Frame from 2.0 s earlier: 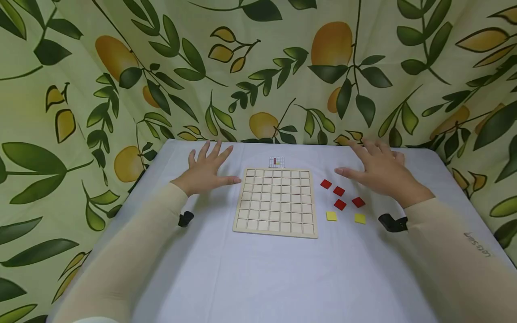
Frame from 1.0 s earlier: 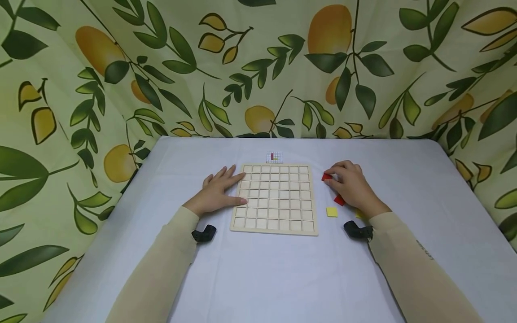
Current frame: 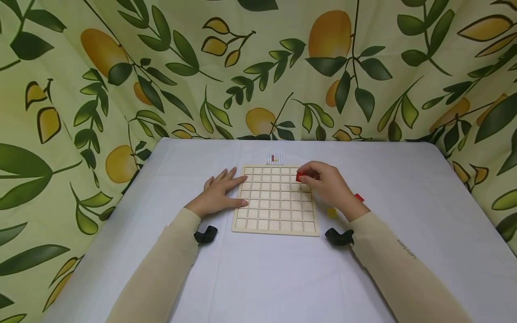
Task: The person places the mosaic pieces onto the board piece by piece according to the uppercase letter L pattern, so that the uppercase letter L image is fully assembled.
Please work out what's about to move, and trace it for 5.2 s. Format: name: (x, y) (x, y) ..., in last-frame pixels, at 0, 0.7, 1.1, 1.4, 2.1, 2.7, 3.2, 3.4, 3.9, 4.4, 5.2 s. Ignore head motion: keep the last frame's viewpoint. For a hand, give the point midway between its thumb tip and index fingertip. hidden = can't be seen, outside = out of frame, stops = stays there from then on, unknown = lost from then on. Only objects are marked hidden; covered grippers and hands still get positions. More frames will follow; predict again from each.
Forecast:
red square tile: (300, 177) (269, 175) stops
red square tile: (339, 187) (339, 187) (339, 187) (339, 187) (339, 187) (339, 187) (339, 187) (338, 187) (340, 183) (324, 185) (278, 189)
right hand: (302, 176) (271, 173) (269, 175) (267, 173) (291, 160) (346, 163) (344, 183) (342, 188) (344, 184) (329, 186) (280, 189)

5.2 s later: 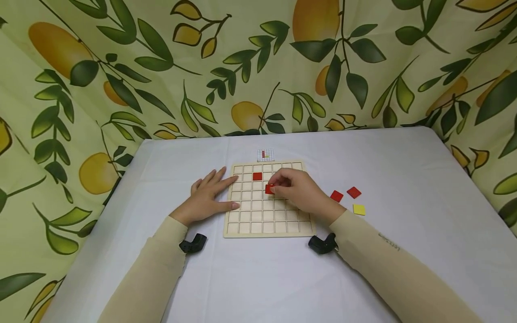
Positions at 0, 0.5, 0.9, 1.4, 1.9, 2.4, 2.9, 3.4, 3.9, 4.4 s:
red square tile: (270, 188) (257, 185) stops
red square tile: (336, 196) (336, 196) (336, 196) (336, 196) (336, 196) (336, 196) (336, 196) (336, 193) (339, 184) (331, 181)
right hand: (272, 189) (260, 182) (258, 175) (267, 158) (307, 158) (344, 162) (339, 189) (340, 195) (342, 186) (334, 182)

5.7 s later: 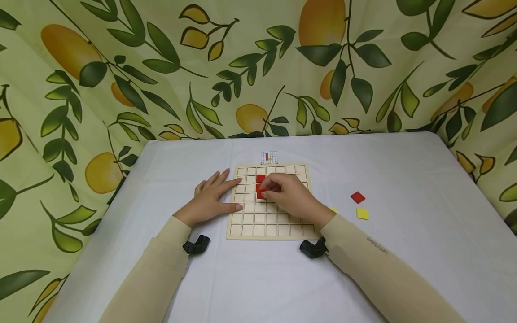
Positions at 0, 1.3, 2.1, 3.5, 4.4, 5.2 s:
red square tile: (358, 197) (358, 197) (358, 197) (357, 196) (350, 187) (321, 201)
right hand: (263, 195) (274, 181) (343, 161) (362, 197) (354, 187) (325, 202)

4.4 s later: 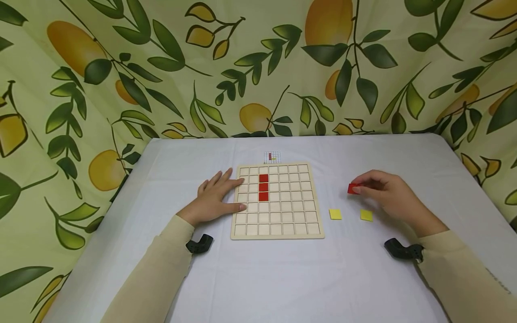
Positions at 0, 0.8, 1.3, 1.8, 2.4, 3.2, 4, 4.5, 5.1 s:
red square tile: (354, 188) (325, 202) (304, 208) (270, 206) (263, 207) stops
right hand: (358, 188) (329, 203) (307, 210) (273, 207) (265, 207) (268, 188) (311, 175) (338, 173) (337, 202)

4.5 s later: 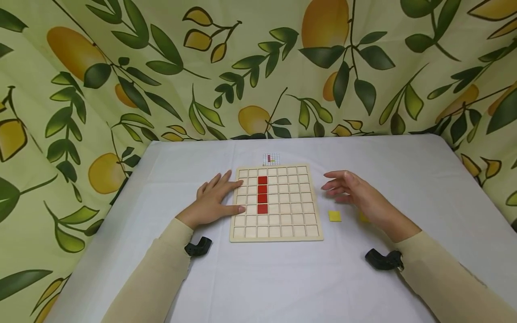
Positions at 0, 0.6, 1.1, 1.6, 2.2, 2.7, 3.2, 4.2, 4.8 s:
yellow square tile: (334, 216) (334, 216) (334, 214) (333, 208) (320, 209) (302, 211) (281, 207) (273, 208) (273, 209)
right hand: (336, 175) (336, 204) (337, 218) (337, 209) (325, 208) (306, 211) (285, 206) (276, 210) (278, 210)

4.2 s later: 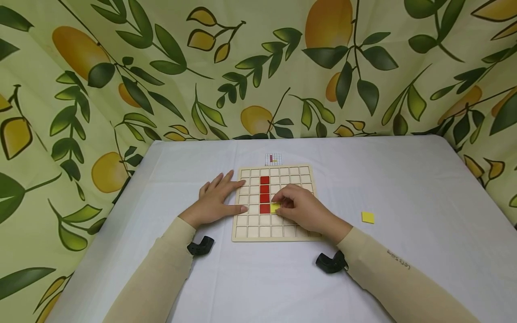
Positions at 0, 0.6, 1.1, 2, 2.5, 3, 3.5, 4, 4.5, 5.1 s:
yellow square tile: (368, 217) (368, 217) (368, 217) (368, 217) (368, 217) (368, 217) (368, 217) (367, 214) (366, 210) (346, 213)
right hand: (278, 210) (280, 210) (275, 212) (305, 187) (342, 181) (371, 182) (370, 209) (372, 217) (371, 210) (352, 212)

